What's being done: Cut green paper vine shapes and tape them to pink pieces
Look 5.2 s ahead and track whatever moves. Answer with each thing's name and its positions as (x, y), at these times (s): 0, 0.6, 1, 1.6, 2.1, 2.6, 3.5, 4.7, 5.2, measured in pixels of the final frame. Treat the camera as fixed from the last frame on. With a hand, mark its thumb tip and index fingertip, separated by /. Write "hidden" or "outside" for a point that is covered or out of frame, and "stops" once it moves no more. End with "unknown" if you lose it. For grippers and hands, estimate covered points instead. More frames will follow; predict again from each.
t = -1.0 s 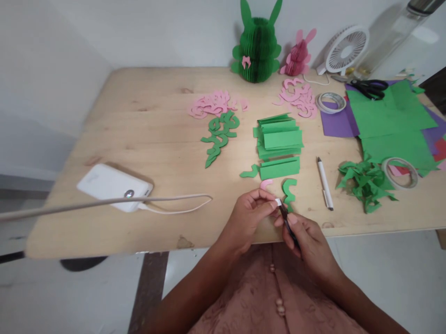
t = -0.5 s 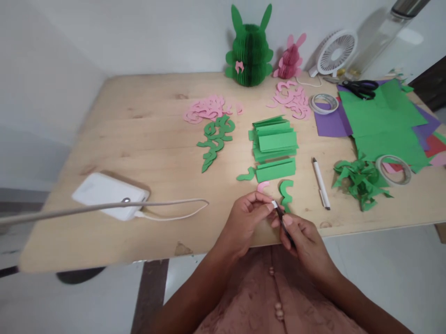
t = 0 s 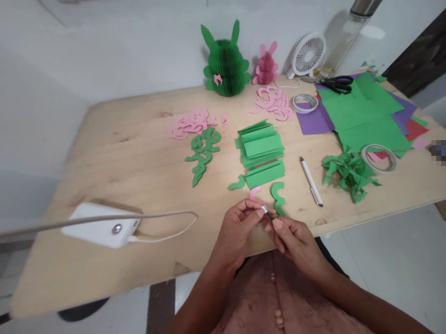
right hand: (272, 218)/(269, 237) (272, 219)/(267, 236) (271, 219)/(268, 236) (271, 219)/(267, 236) (272, 219)/(268, 236) (272, 219)/(267, 235) (273, 221)/(274, 240) (272, 226)/(260, 226) (272, 226)/(261, 228)

